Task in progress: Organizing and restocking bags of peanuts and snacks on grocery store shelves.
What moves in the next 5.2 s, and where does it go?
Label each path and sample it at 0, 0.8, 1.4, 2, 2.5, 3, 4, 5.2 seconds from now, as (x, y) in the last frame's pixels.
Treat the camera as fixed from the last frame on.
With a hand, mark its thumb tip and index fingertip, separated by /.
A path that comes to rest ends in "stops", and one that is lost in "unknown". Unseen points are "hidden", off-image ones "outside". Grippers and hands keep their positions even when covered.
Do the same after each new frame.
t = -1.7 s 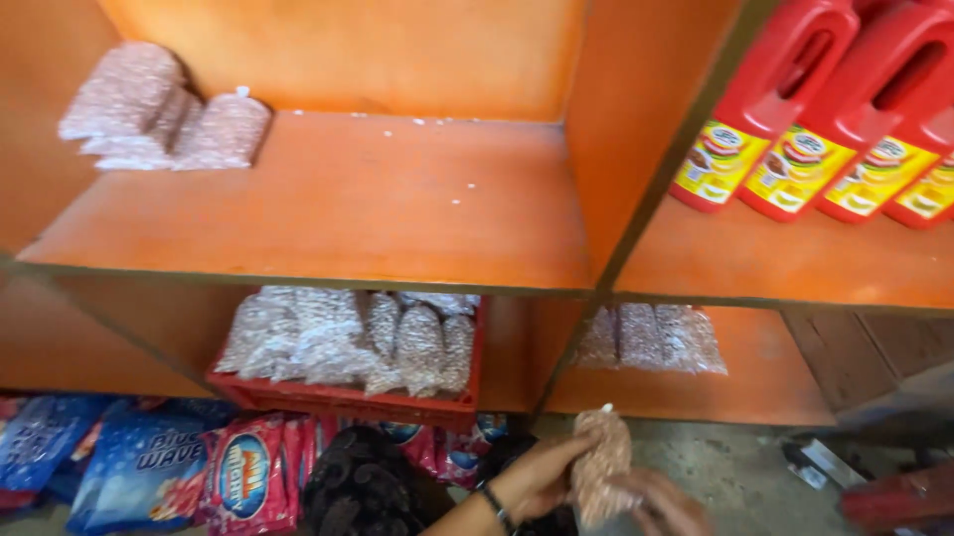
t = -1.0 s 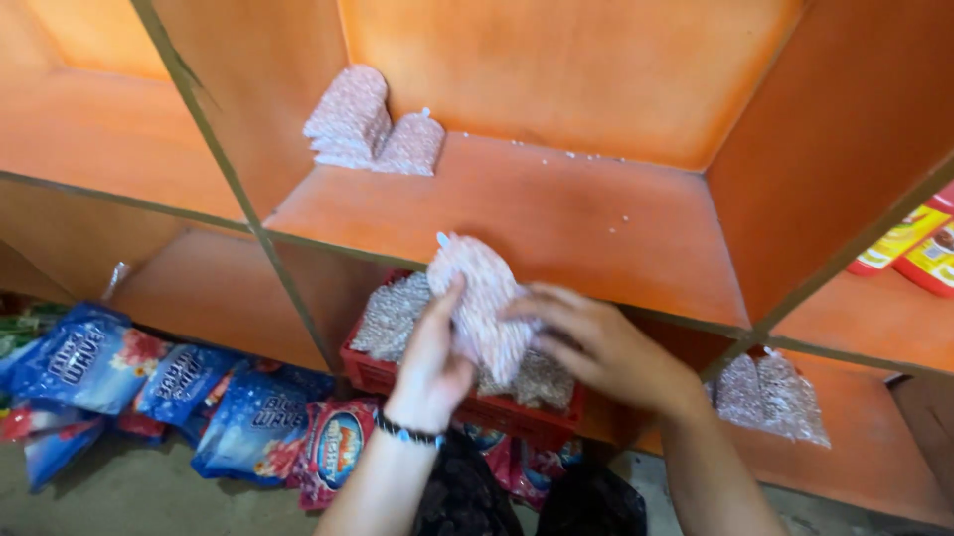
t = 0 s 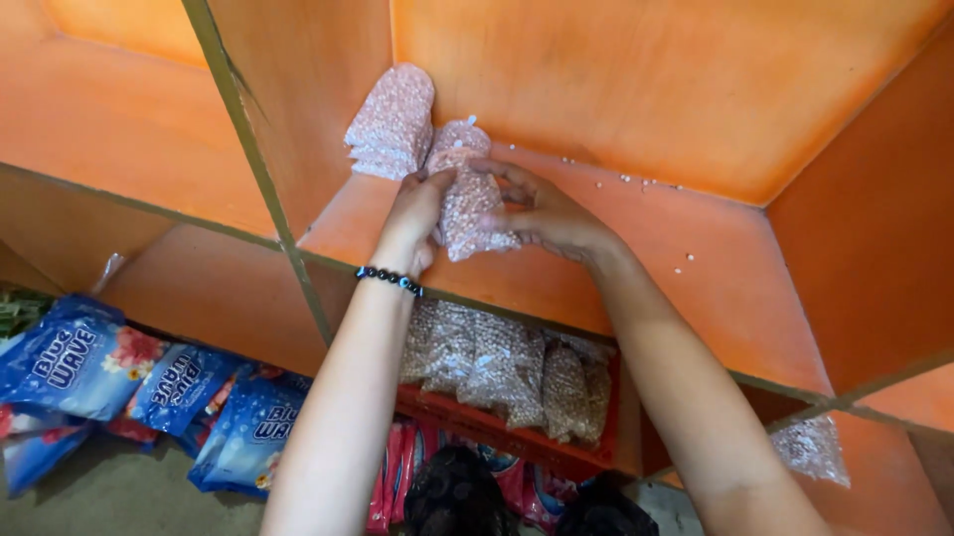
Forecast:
clear bag of peanuts: (474, 208) (472, 154) (477, 156) (483, 138) (470, 151) (470, 154) (464, 148) (476, 152)
left hand: (452, 171)/(453, 165) (468, 188)/(445, 142) (466, 221)/(429, 128) (440, 177)/(453, 140) (439, 178)/(445, 155) (453, 176)/(452, 161) (447, 171)/(451, 146) (498, 100)/(475, 111)
right hand: (487, 222)/(471, 169) (485, 178)/(491, 112) (491, 150)/(494, 102) (495, 133)/(501, 96) (488, 146)/(488, 110) (489, 150)/(489, 122) (480, 157)/(476, 140) (458, 191)/(472, 128)

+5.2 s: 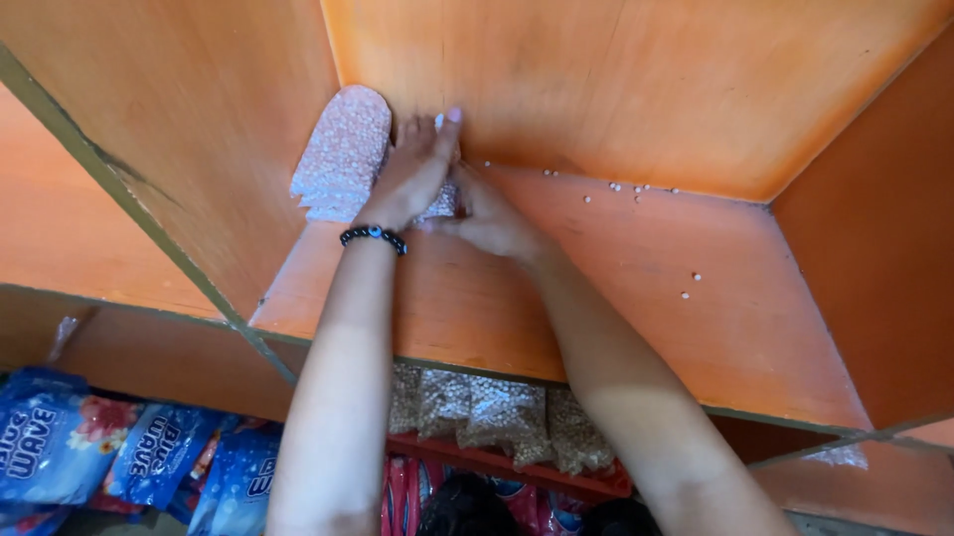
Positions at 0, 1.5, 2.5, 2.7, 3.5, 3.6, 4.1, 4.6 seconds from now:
clear bag of peanuts: (437, 176) (410, 175) (427, 167) (428, 164) (434, 169) (432, 168) (429, 176) (424, 172)
left hand: (453, 118)/(432, 126) (403, 215)/(408, 187) (404, 210)/(406, 192) (406, 209)/(407, 192) (422, 211)/(418, 195) (418, 210)/(414, 193) (414, 212)/(412, 183) (412, 213)/(415, 178)
right hand: (423, 223)/(429, 149) (420, 152)/(416, 128) (452, 223)/(434, 174) (451, 209)/(439, 173) (455, 215)/(448, 183) (454, 208)/(450, 185) (455, 169)/(441, 146) (433, 159)/(436, 132)

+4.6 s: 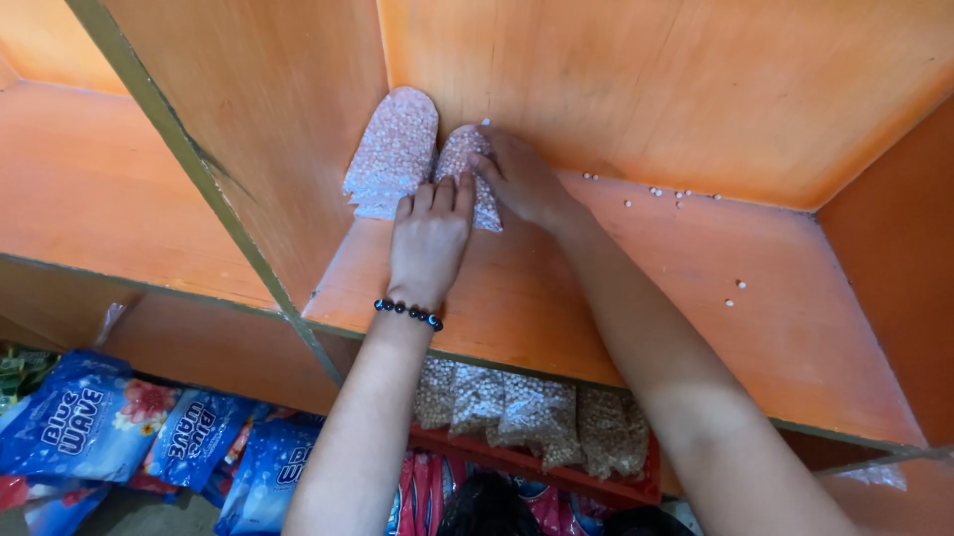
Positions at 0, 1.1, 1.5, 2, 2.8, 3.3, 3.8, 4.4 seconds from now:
right hand: (476, 157)/(479, 129) (477, 147)/(465, 125) (506, 193)/(488, 172) (505, 213)/(488, 177) (495, 223)/(489, 172) (500, 225)/(485, 173) stops

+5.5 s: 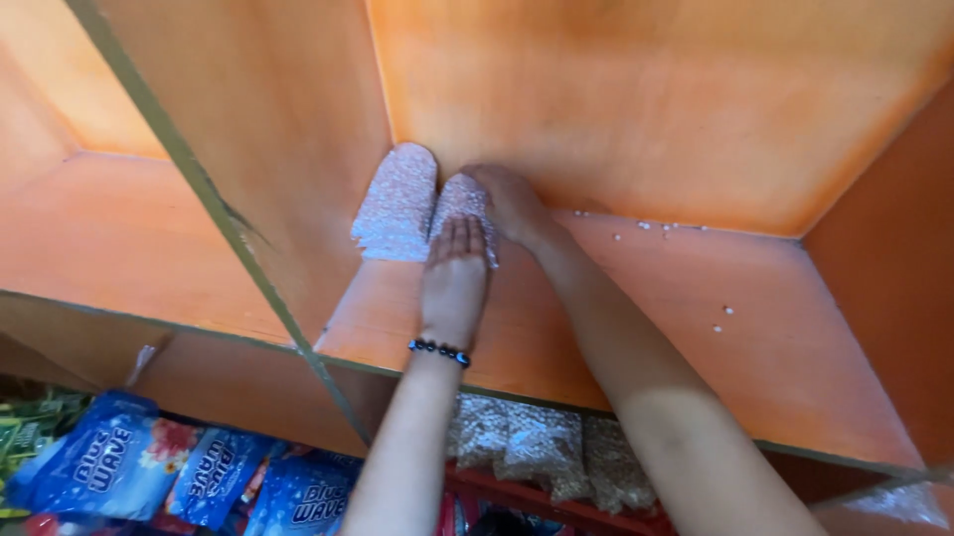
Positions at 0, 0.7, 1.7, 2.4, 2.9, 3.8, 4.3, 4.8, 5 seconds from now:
left hand: (472, 254)/(468, 219) (464, 255)/(458, 229) (442, 247)/(444, 230) (468, 271)/(448, 234) (474, 273)/(455, 251) (471, 276)/(461, 258) (466, 277)/(457, 247) stops
right hand: (483, 191)/(466, 174) (486, 200)/(467, 181) (481, 266)/(477, 198) (479, 260)/(467, 231) (494, 253)/(491, 239) (496, 267)/(485, 248) (499, 262)/(485, 250) (500, 262)/(483, 245) (498, 264)/(480, 243)

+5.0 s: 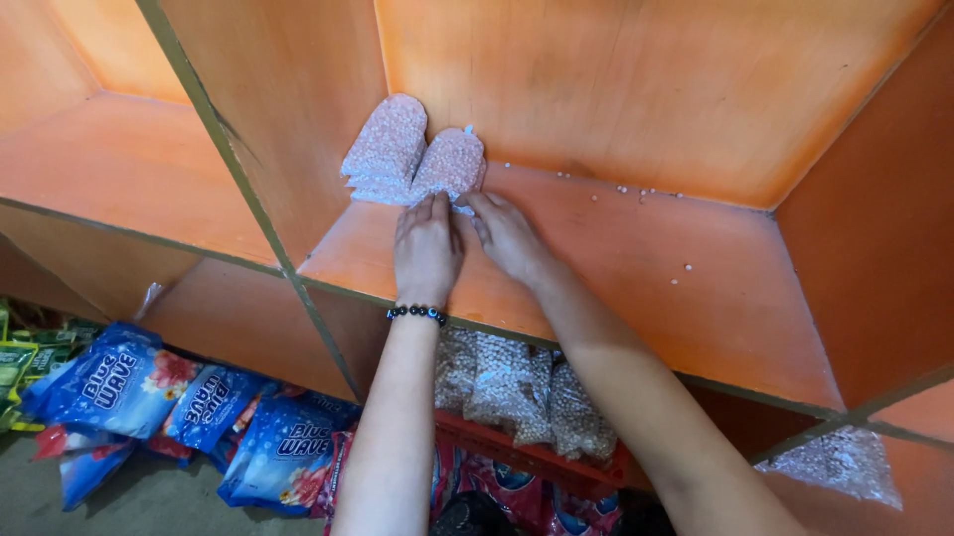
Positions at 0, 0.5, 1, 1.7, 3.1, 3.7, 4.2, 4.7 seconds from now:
clear bag of peanuts: hidden hidden hidden (787, 421) (787, 421) (787, 421) (797, 411) (803, 434)
left hand: (449, 225)/(441, 194) (447, 226)/(438, 194) (445, 225)/(439, 195) (445, 240)/(442, 212) outside outside outside outside/(798, 528)
right hand: (475, 216)/(459, 196) (473, 218)/(459, 198) (495, 235)/(481, 211) (572, 286)/(574, 262) (816, 495)/(826, 476) (813, 462)/(815, 427) (797, 433)/(803, 411) (812, 467)/(813, 452)

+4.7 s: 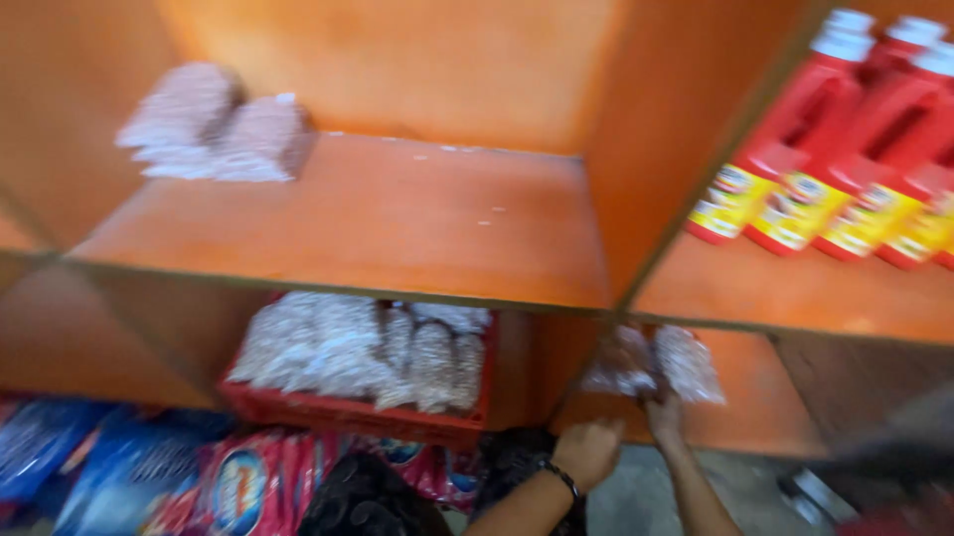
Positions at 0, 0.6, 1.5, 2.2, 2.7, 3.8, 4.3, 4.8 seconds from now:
clear bag of peanuts: (632, 362) (642, 428) (452, 443) (240, 254) (260, 172) (249, 131) (233, 127) (255, 135)
left hand: (616, 446)/(615, 436) (624, 413)/(633, 418) (436, 449)/(439, 423) (223, 238)/(230, 220) (259, 172)/(245, 156) (228, 160)/(216, 135) (206, 172)/(185, 122) (212, 171)/(210, 138)
right hand: (641, 388)/(641, 375) (651, 440)/(658, 419) (481, 505)/(469, 485) (246, 314)/(244, 216) (261, 181)/(261, 140) (261, 131)/(267, 90) (249, 135)/(253, 94) (276, 140)/(273, 107)

